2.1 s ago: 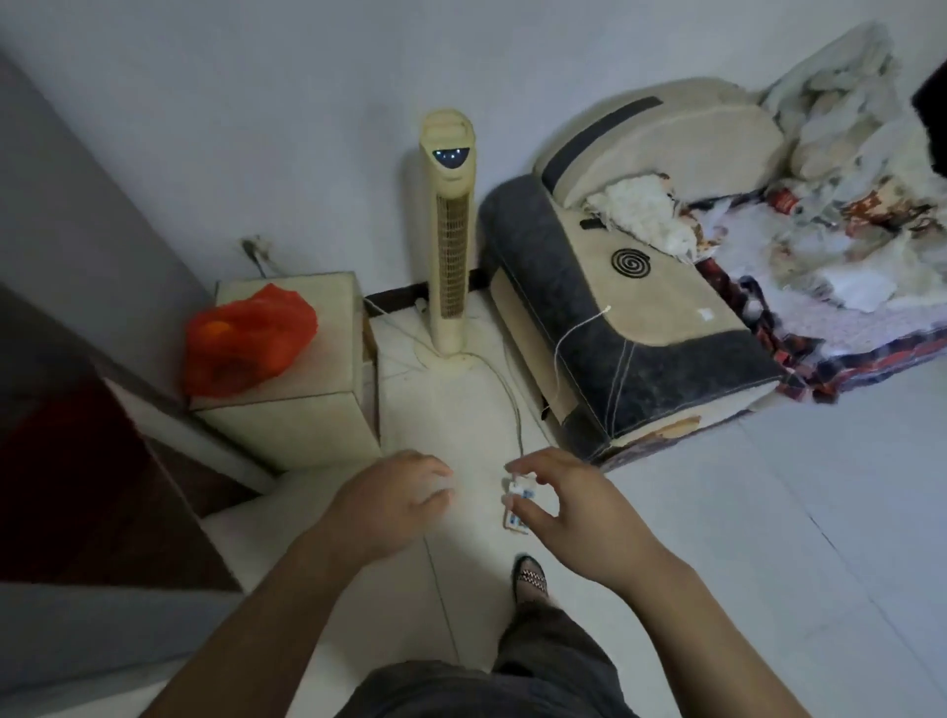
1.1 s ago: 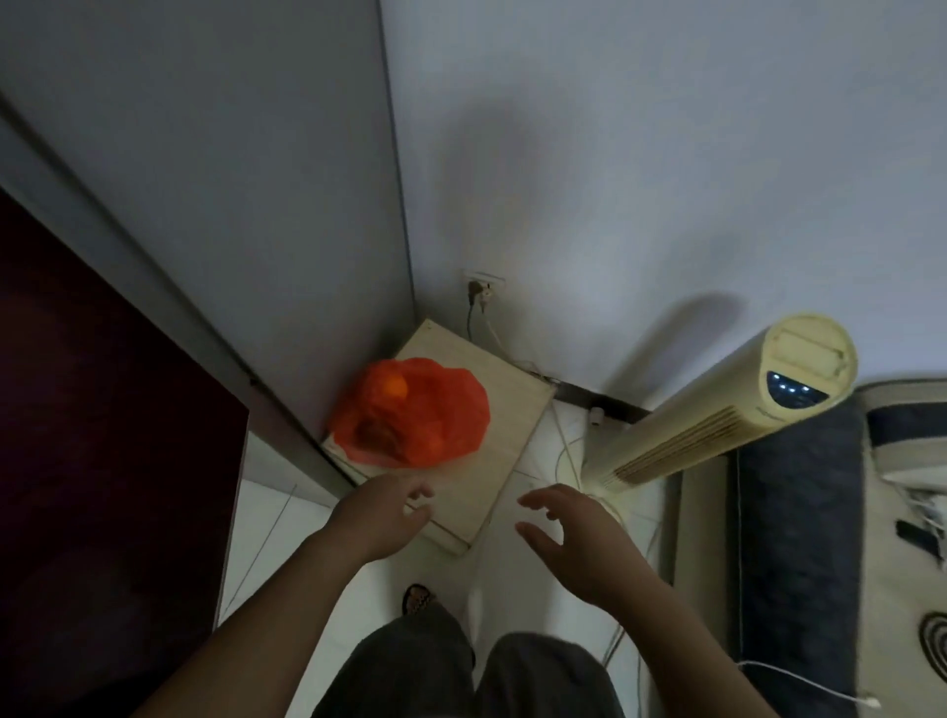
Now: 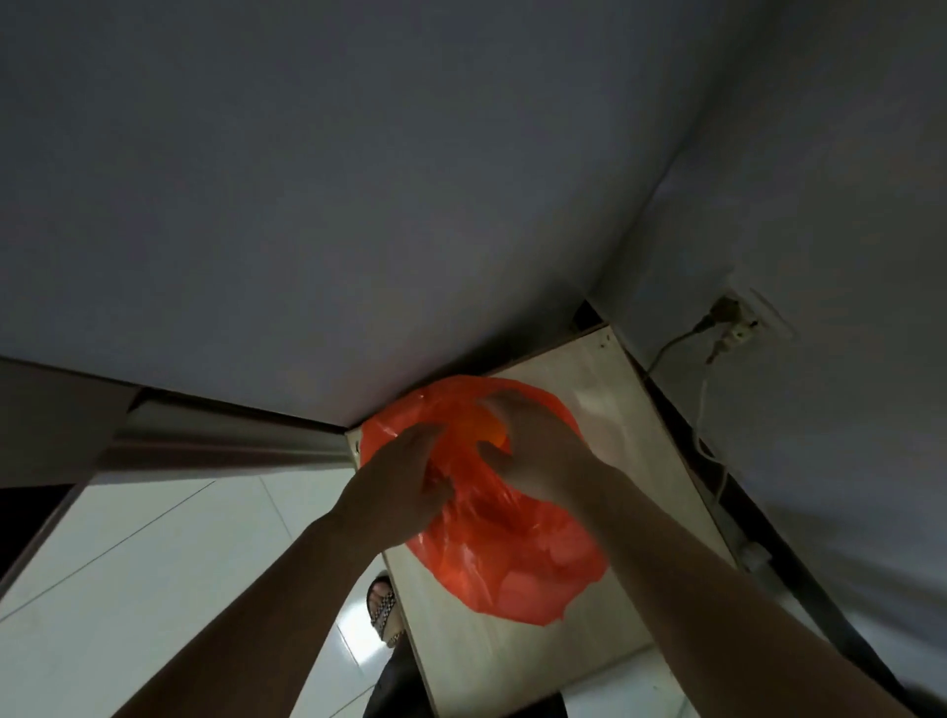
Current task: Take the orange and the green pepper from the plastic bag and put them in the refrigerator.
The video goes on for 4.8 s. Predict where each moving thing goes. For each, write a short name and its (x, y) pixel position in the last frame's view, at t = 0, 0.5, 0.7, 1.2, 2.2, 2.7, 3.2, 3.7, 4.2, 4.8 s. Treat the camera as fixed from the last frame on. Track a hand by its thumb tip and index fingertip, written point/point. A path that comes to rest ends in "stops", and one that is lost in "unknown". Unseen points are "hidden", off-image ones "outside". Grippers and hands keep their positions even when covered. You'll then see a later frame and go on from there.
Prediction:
red plastic bag: (496, 511) (495, 510) (485, 506) (485, 506) (490, 507) (520, 506) (513, 505) stops
orange: (478, 431) (495, 440) (527, 430) (384, 491) (384, 535) (372, 472) (396, 502) (391, 491) (370, 538) outside
green bell pepper: hidden hidden hidden hidden (458, 506) (458, 506) (458, 506) (469, 494) (500, 614) hidden
left hand: (451, 469)/(449, 413) (451, 472)/(450, 424) (497, 427)/(480, 393) (418, 520)/(392, 435) (408, 564)/(391, 486) (396, 500)/(376, 414) (420, 531)/(402, 454) (414, 517)/(395, 443) (400, 579)/(385, 466) outside/(155, 709)
right hand: (472, 440)/(471, 387) (490, 472)/(499, 396) (516, 473)/(545, 384) (457, 551)/(486, 468) (495, 557)/(475, 523) (416, 567)/(388, 509) (506, 524)/(509, 493) (451, 518)/(478, 451) (491, 638)/(547, 548) unknown

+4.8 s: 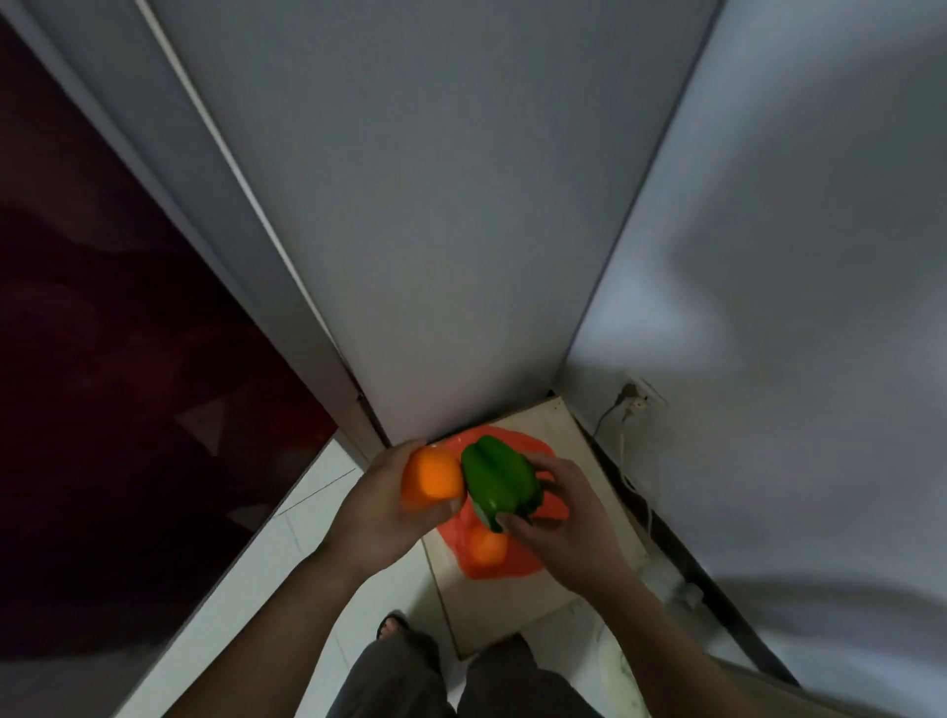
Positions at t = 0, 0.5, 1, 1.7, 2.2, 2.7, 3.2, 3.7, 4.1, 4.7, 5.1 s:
orange: (432, 478) (325, 600) outside hidden hidden outside outside outside outside outside outside
green bell pepper: (500, 480) (413, 571) outside hidden outside outside outside outside outside outside outside
left hand: (460, 504)/(431, 439) (365, 610)/(287, 557) outside unknown
right hand: (501, 520)/(520, 457) (429, 600)/(408, 518) outside unknown

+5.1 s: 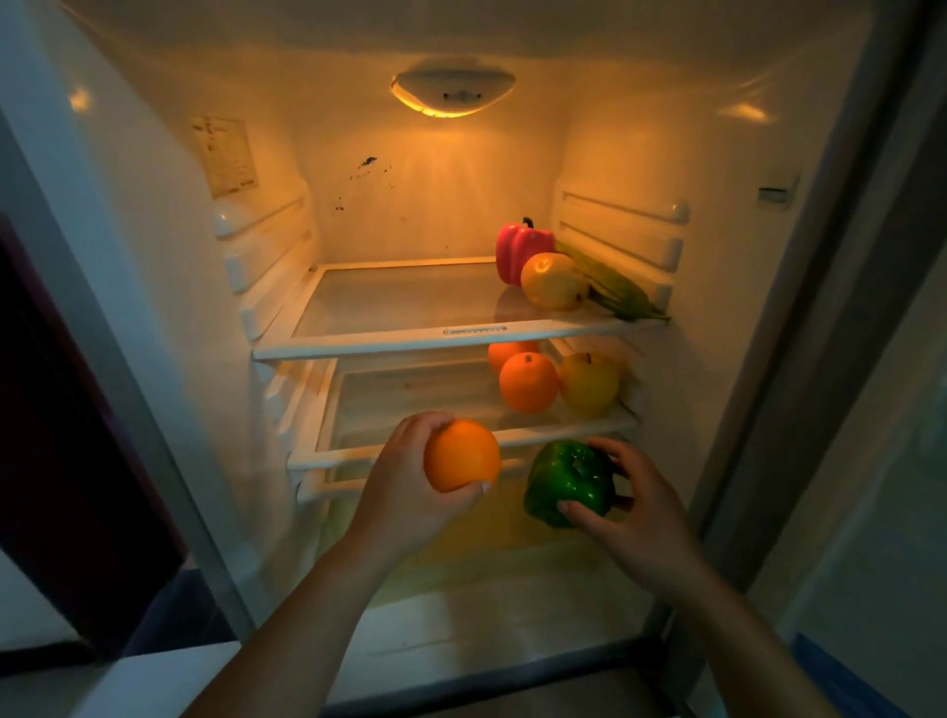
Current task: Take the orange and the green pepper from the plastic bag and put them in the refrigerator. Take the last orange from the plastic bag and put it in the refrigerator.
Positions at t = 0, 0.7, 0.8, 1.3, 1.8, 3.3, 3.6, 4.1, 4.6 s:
orange: (462, 456) (477, 395) (478, 396) (474, 400) (474, 400) (474, 400) (474, 400) hidden hidden
green bell pepper: (570, 483) (582, 443) (582, 441) (574, 320) (500, 268) (490, 274) (490, 274) hidden hidden
left hand: (492, 482)/(458, 412) (490, 422)/(477, 358) (490, 425)/(478, 357) (508, 365)/(499, 300) (516, 302)/(482, 236) (452, 510)/(452, 464) (501, 643)/(509, 606) outside unknown
right hand: (559, 508)/(581, 447) (568, 459)/(598, 403) (570, 458)/(599, 401) (567, 332)/(601, 268) (531, 275)/(558, 217) (516, 528)/(535, 482) (533, 673)/(552, 621) outside unknown

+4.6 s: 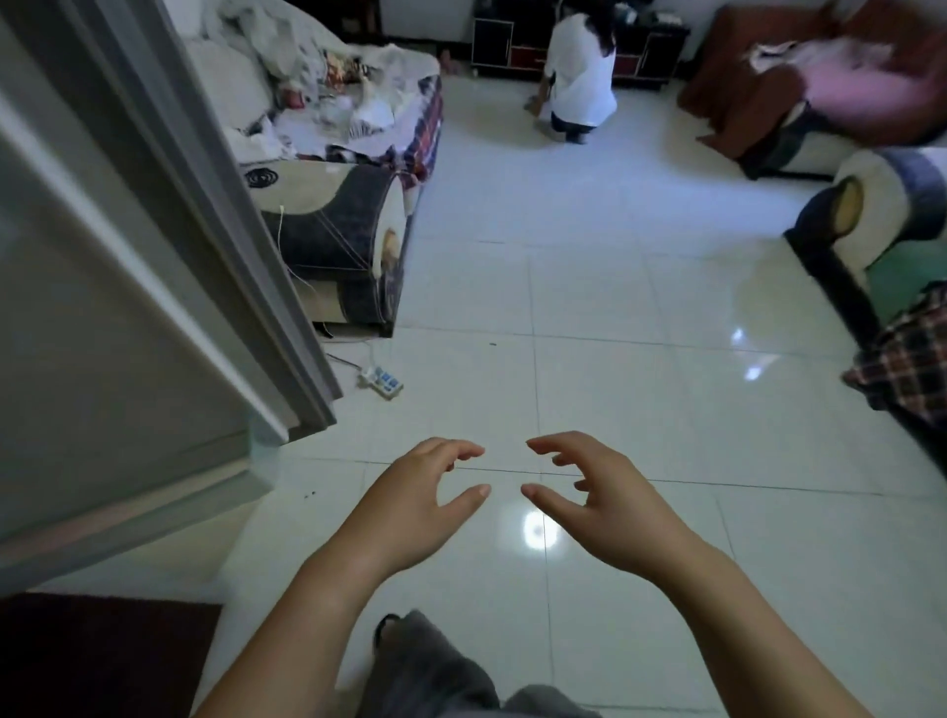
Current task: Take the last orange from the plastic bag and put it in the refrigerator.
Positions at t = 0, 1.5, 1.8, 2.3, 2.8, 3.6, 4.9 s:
orange: hidden (91, 435) (91, 435) (91, 435) (91, 435) (42, 410) (452, 247)
left hand: (489, 480)/(488, 442) (299, 181)/(265, 190) (191, 203)/(159, 214) (55, 330)/(35, 356) (22, 400)/outside (25, 403)/(6, 438) (439, 238)/(465, 251)
right hand: (522, 484)/(522, 441) (307, 163)/(284, 160) (206, 174)/(186, 175) (45, 254)/(19, 263) (14, 394)/(5, 414) (33, 403)/(4, 428) (423, 244)/(437, 279)

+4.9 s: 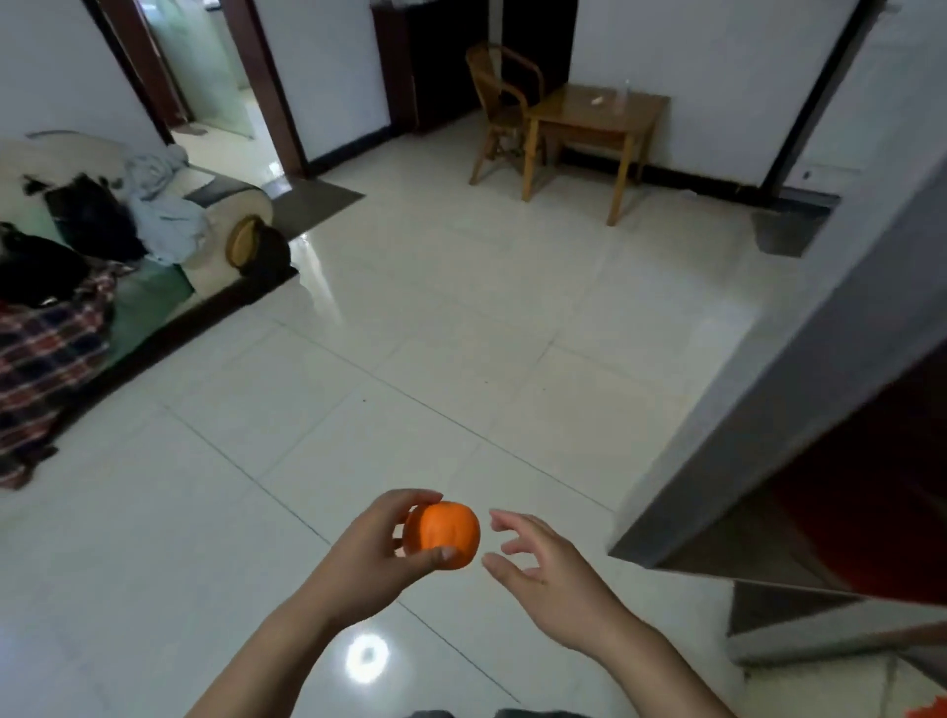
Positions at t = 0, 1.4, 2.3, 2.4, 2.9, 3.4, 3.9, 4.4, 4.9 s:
orange: (442, 534) (733, 255) outside outside outside outside outside outside outside
left hand: (455, 546)/(443, 491) (687, 226)/(703, 221) outside outside outside outside outside outside outside
right hand: (481, 550)/(485, 505) (711, 254)/(757, 243) outside outside outside outside outside outside outside

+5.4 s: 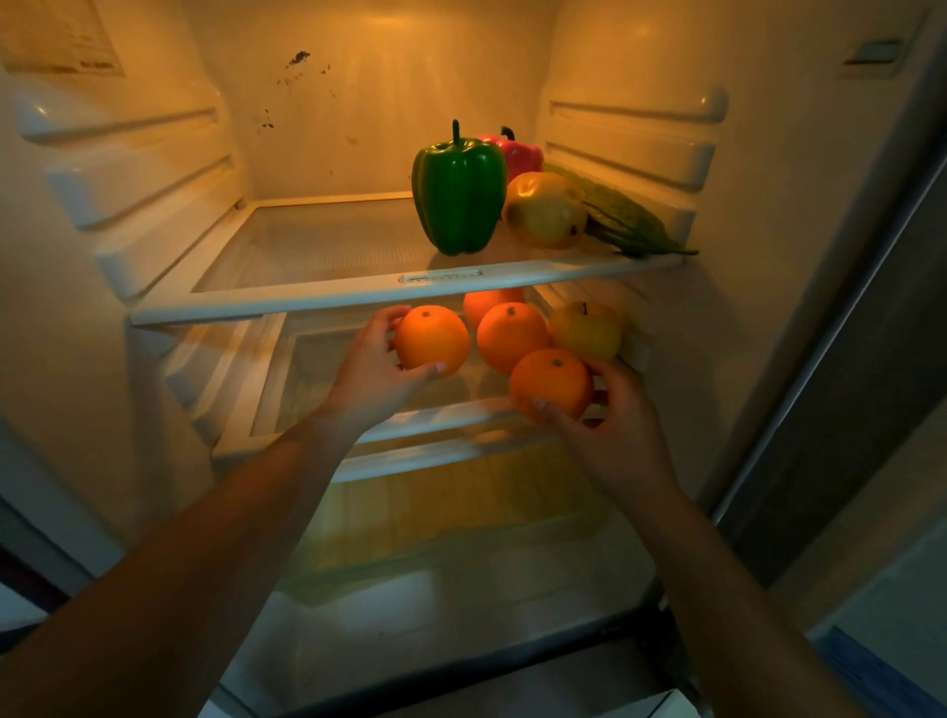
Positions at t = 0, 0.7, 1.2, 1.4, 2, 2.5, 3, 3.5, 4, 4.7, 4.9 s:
orange: (432, 340) (443, 333) (446, 323) stops
orange: (550, 386) (546, 385) (555, 387) (533, 382) (462, 382) (448, 365) (452, 363) (453, 356) (456, 357) stops
left hand: (445, 367)/(411, 307) (446, 359)/(420, 299) (456, 351)/(426, 287) (453, 366)/(426, 306) (456, 387)/(446, 355) (438, 358)/(429, 337) (438, 337)/(417, 312) (462, 375)/(441, 322) (461, 384)/(444, 328) (457, 367)/(435, 336) (442, 392)/(420, 356)
right hand: (532, 397)/(568, 354) (530, 397)/(566, 345) (539, 397)/(580, 347) (516, 395)/(558, 340) (454, 411)/(483, 351) (499, 376)/(506, 321) (510, 361)/(510, 301) (523, 375)/(517, 322) (530, 391)/(521, 332) (544, 422)/(539, 371) (548, 448)/(545, 397)

